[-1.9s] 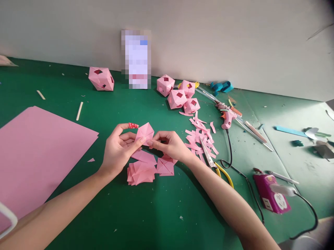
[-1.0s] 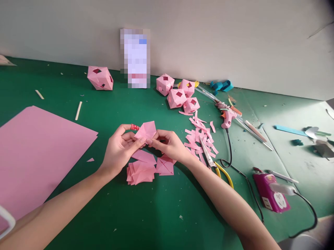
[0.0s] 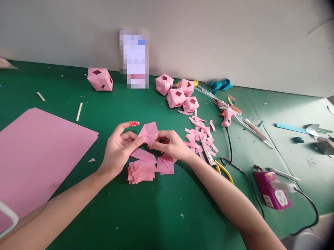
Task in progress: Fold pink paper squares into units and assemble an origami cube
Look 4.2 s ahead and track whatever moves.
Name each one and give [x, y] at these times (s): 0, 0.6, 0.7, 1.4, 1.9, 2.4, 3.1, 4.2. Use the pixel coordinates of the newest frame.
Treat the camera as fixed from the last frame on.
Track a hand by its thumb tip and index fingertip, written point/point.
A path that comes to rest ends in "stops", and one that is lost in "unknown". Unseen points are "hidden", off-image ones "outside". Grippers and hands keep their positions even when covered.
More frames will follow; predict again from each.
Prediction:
folded pink paper unit: [149, 133] [145, 131] [145, 131] [143, 132] [143, 136] [149, 142] [147, 141] [149, 146]
left hand: [145, 138]/[137, 125] [145, 137]/[138, 125] [146, 138]/[139, 125] [147, 139]/[138, 126] [146, 138]/[138, 127] [150, 143]/[145, 131] [149, 141]/[144, 129] [152, 145]/[148, 134]
right hand: [146, 145]/[151, 148] [147, 142]/[151, 145] [147, 142]/[151, 145] [146, 144]/[151, 146] [151, 133]/[152, 133] [153, 132]/[154, 135] [155, 131]/[155, 137] [155, 144]/[153, 138]

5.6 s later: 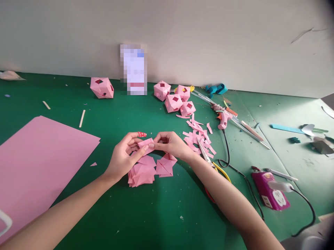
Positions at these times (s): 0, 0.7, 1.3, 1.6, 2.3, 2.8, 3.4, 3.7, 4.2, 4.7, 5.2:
left hand: [149, 146]/[144, 137] [149, 148]/[145, 137] [148, 148]/[144, 136] [148, 146]/[144, 134] [147, 144]/[143, 135] [148, 144]/[143, 135] [146, 143]/[141, 133] [144, 142]/[140, 132] [143, 142]/[138, 133] [146, 144]/[140, 134] [147, 148]/[143, 137]
right hand: [149, 146]/[154, 147] [150, 145]/[155, 146] [152, 139]/[153, 143] [151, 138]/[152, 142] [149, 143]/[151, 146] [148, 142]/[154, 146] [148, 144]/[154, 150] [148, 145]/[152, 152] [151, 146]/[152, 150] [150, 140]/[150, 143] [153, 137]/[154, 145]

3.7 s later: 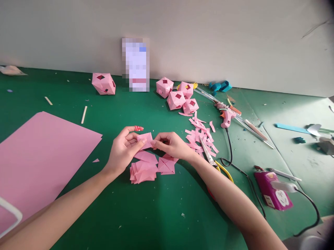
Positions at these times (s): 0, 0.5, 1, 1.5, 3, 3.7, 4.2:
right hand: [150, 143]/[154, 149] [153, 144]/[154, 148] [152, 138]/[152, 141] [156, 135]/[156, 142] [152, 139]/[155, 144] [152, 139]/[157, 146] [150, 141]/[155, 147]

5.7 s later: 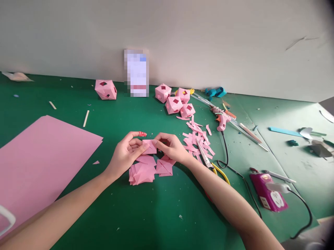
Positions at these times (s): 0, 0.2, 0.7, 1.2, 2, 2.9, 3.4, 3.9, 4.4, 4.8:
folded pink paper unit: [150, 147] [149, 144] [150, 144] [149, 143] [148, 143] [166, 153] [168, 164] stops
pink paper square: [147, 160] [147, 160] [147, 160] [147, 160] [147, 160] [147, 160] [147, 160] [144, 158] [141, 156] [144, 151]
left hand: [150, 144]/[145, 136] [149, 144]/[144, 136] [151, 145]/[145, 136] [148, 145]/[139, 130] [151, 147]/[145, 132] [137, 136]/[136, 130] [145, 154]/[150, 140] [138, 144]/[143, 134] [136, 133]/[143, 136] [142, 136]/[144, 134]
right hand: [153, 141]/[155, 147] [152, 139]/[155, 145] [151, 140]/[157, 145] [152, 142]/[158, 147] [150, 142]/[156, 148] [170, 148]/[173, 154] unknown

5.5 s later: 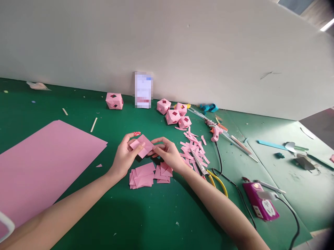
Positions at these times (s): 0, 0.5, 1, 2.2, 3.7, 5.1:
left hand: [144, 143]/[139, 134] [150, 147]/[145, 137] [146, 143]/[143, 139] [146, 144]/[143, 140] [146, 146]/[141, 138] [149, 148]/[142, 139]

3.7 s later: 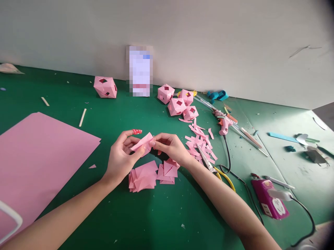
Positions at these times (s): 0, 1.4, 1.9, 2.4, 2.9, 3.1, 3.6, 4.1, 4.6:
pink paper square: [144, 144] [145, 146] [142, 144] [143, 143] [145, 151] [146, 150] [148, 148] [149, 150] [150, 151]
right hand: [150, 144]/[150, 145] [151, 141]/[157, 146] [147, 146]/[152, 150] [150, 144]/[153, 149] [152, 141]/[154, 145] [152, 140]/[154, 145] [151, 140]/[155, 144] [151, 140]/[151, 143] [149, 143]/[151, 143]

